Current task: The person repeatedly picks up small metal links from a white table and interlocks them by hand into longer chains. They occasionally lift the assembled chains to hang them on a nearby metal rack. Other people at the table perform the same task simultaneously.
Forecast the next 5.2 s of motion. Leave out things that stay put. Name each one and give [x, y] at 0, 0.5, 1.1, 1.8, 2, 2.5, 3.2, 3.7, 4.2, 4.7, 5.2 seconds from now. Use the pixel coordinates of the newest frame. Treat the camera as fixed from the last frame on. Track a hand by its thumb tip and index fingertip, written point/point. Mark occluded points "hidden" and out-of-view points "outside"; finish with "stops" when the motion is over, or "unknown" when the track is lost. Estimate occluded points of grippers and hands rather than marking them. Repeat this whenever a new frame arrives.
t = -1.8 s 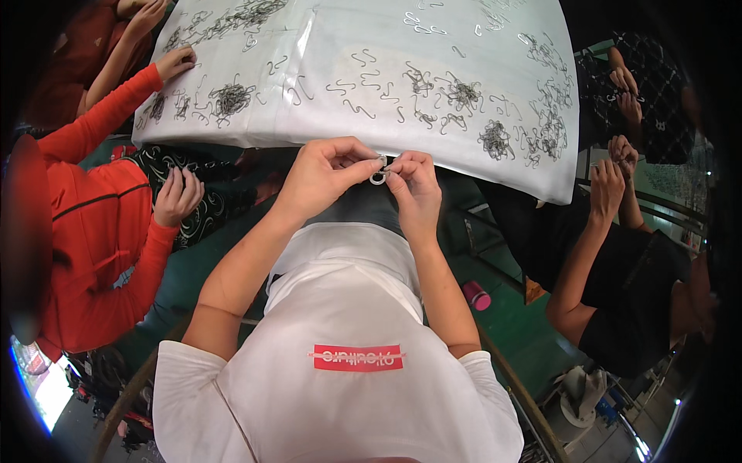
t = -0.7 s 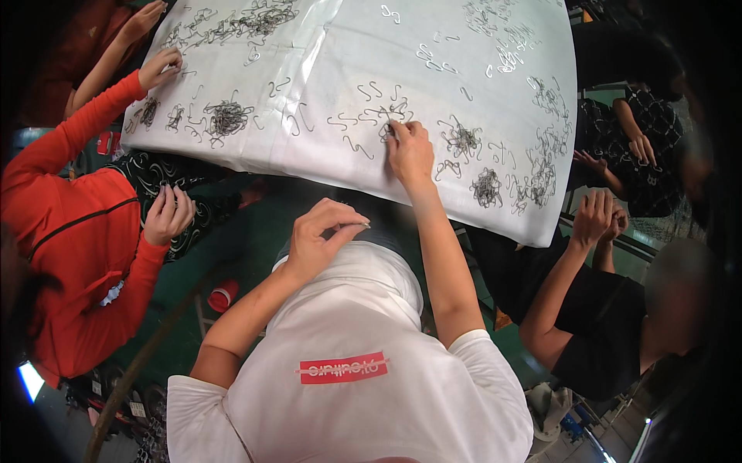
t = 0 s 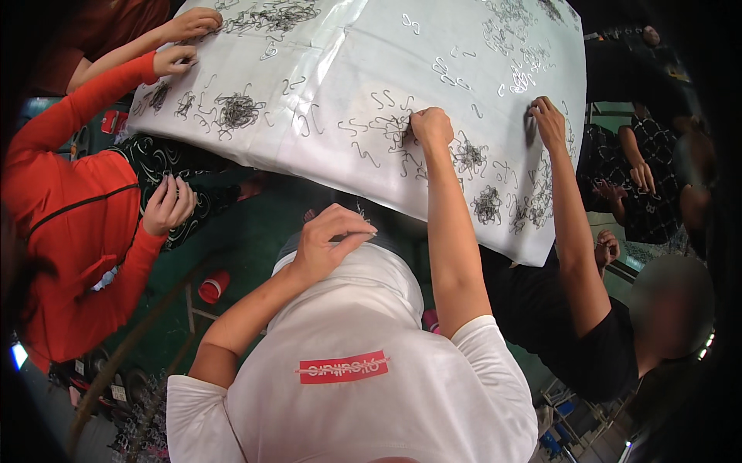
chain of metal hooks: [371, 231] [373, 242] [389, 237] [388, 229] [388, 230] [374, 244] [365, 241] [368, 232] [373, 243] [390, 256] [393, 239]
left hand: [362, 236]/[370, 230] [365, 245]/[369, 238] [380, 235]/[387, 226] [441, 82]/[446, 77] [421, 100]/[427, 94] [372, 241]/[370, 239] [354, 241]/[358, 236] [356, 233]/[361, 228] [361, 243]/[366, 237] [376, 254]/[381, 248] [388, 205]/[395, 195]
right hand: [412, 114]/[420, 120] [409, 206]/[405, 205] [401, 245]/[401, 246] [390, 249]/[393, 248] [391, 245]/[394, 244] [377, 243]/[381, 241] [408, 163]/[410, 162] [411, 144]/[416, 143] [416, 177]/[411, 173] [396, 260]/[398, 257] [404, 252]/[408, 251]

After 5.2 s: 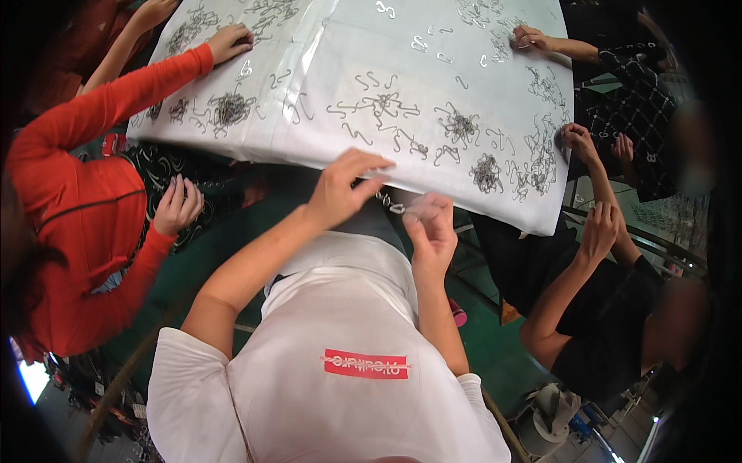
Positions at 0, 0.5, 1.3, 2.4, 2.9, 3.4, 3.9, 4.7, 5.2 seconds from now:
chain of metal hooks: [391, 204] [394, 201] [378, 208] [370, 202] [390, 203] [385, 201] [381, 195] [368, 223] [349, 217]
left hand: [382, 174]/[388, 163] [412, 55]/[416, 50] [370, 202]/[375, 194] [361, 205]/[367, 197] [378, 206]/[384, 197] [401, 85]/[405, 78] [403, 52]/[409, 49] [363, 219]/[367, 210] [339, 220]/[345, 211]
right hand: [403, 216]/[408, 214] [395, 228]/[399, 222] [382, 214]/[387, 210] [418, 142]/[420, 142] [405, 197]/[400, 193] [395, 217]/[397, 217] [382, 226]/[384, 223] [368, 223]/[370, 223] [371, 202]/[374, 196]

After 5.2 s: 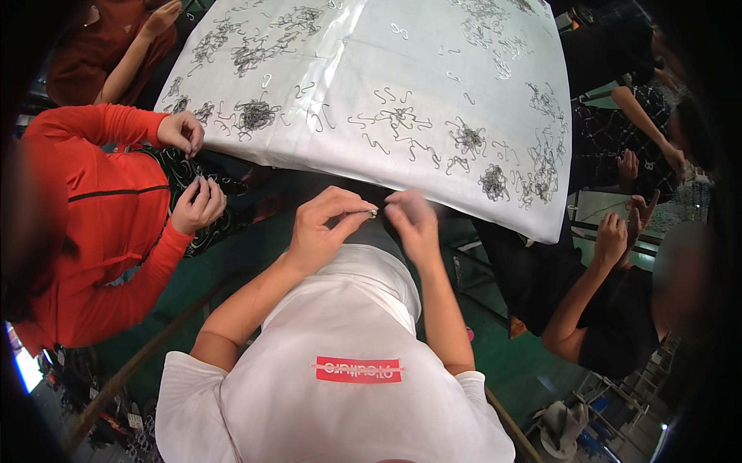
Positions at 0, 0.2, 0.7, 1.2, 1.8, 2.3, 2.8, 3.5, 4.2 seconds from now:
chain of metal hooks: [373, 213] [357, 214] [338, 204] [324, 201] [304, 214] [253, 241] [236, 275] [239, 334] [250, 397]
left hand: [363, 216]/[370, 206] [349, 214]/[355, 204] [329, 210]/[334, 199] [316, 209]/[315, 197] [290, 234]/[284, 222] [241, 268]/[227, 263] [227, 304]/[216, 304] [241, 373]/[231, 377] [256, 437]/[253, 442]
right hand: [390, 204]/[393, 200] [427, 156]/[427, 154] [432, 136]/[434, 134] [407, 100]/[412, 101] [335, 151]/[333, 146] [232, 257]/[232, 254] [204, 298]/[207, 298] [218, 379]/[216, 377] [244, 446]/[244, 445]

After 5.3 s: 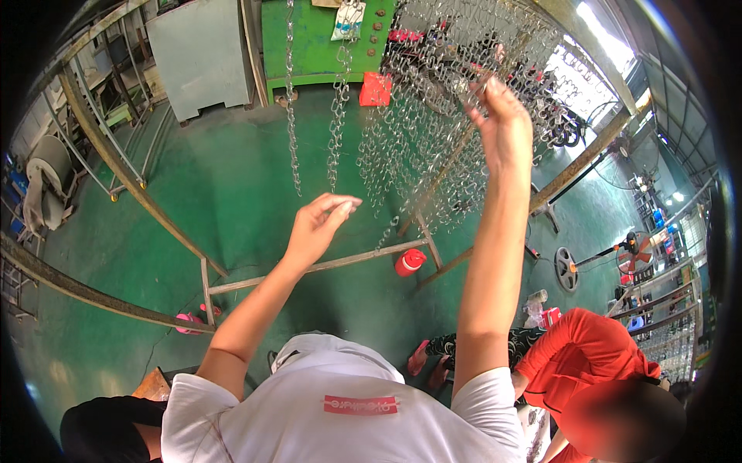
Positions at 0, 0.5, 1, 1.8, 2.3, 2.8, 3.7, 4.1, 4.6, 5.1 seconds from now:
chain of metal hooks: [427, 179] [473, 148] [472, 146] [394, 185] hidden hidden hidden hidden hidden hidden
left hand: [351, 206]/[359, 202] [319, 233]/[328, 232] [321, 238]/[329, 238] [319, 297]/[321, 297] [389, 342]/[392, 344] [412, 433]/[411, 435] outside outside outside outside
right hand: [490, 81]/[481, 77] [510, 11]/[505, 16] outside [379, 269]/[380, 269] [400, 366]/[401, 366] outside outside outside outside outside

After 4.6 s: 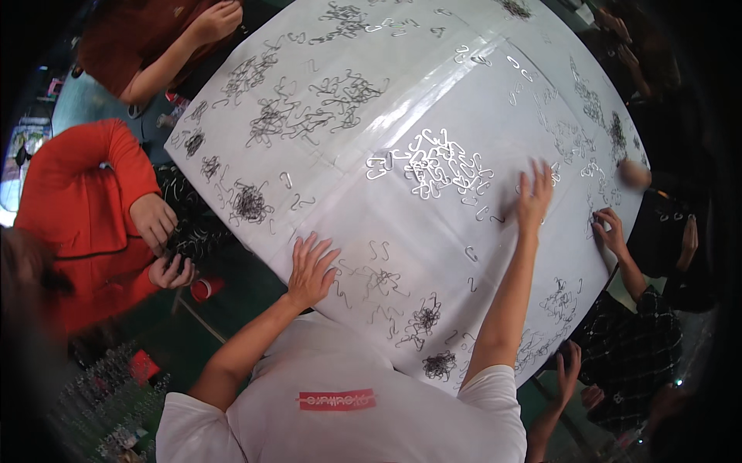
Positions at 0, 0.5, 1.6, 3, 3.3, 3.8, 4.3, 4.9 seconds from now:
pile of shiny metal hooks: [443, 166] [442, 165] [409, 178] stops
left hand: [333, 271]/[337, 250] [339, 267]/[342, 249] [349, 289]/[363, 276] [345, 287]/[360, 280] [346, 283]/[361, 277] [342, 280]/[356, 276] stops
right hand: [515, 175]/[526, 160] [410, 178]/[427, 154] [435, 303]/[443, 296] [408, 307]/[411, 305] [404, 306]/[407, 304] [449, 297]/[469, 294] [478, 317]/[479, 321] [459, 270]/[464, 269]

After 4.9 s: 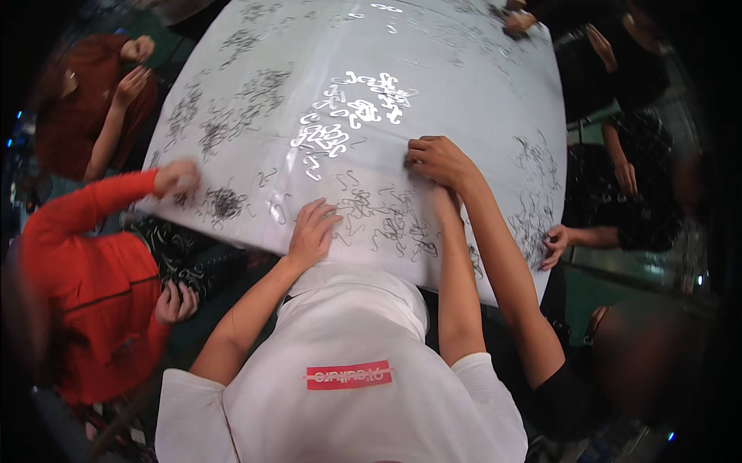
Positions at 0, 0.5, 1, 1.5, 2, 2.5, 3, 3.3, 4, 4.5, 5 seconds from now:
dark wire S-hook: hidden hidden hidden hidden hidden hidden hidden hidden [364, 216] [381, 207] [356, 200]
shiny metal hook: hidden hidden hidden hidden hidden hidden hidden hidden [309, 166] [310, 166] [347, 207]
left hand: [327, 227]/[339, 216] [323, 222]/[333, 210] [319, 217]/[329, 207] [319, 220]/[327, 208] [311, 218]/[313, 208] [309, 219]/[315, 211] [304, 221]/[312, 211] [304, 222]/[312, 212] [318, 182]/[320, 173] [308, 165]/[305, 159] [344, 212]/[344, 204]
right hand: [429, 179]/[434, 177] [408, 216]/[412, 215] [389, 212]/[391, 209] [392, 215]/[394, 211] [268, 187]/[273, 178] [378, 207]/[377, 204] [360, 200]/[362, 197] [374, 206]/[375, 203] [366, 219]/[367, 217] [384, 207]/[383, 203] [360, 199]/[357, 200]

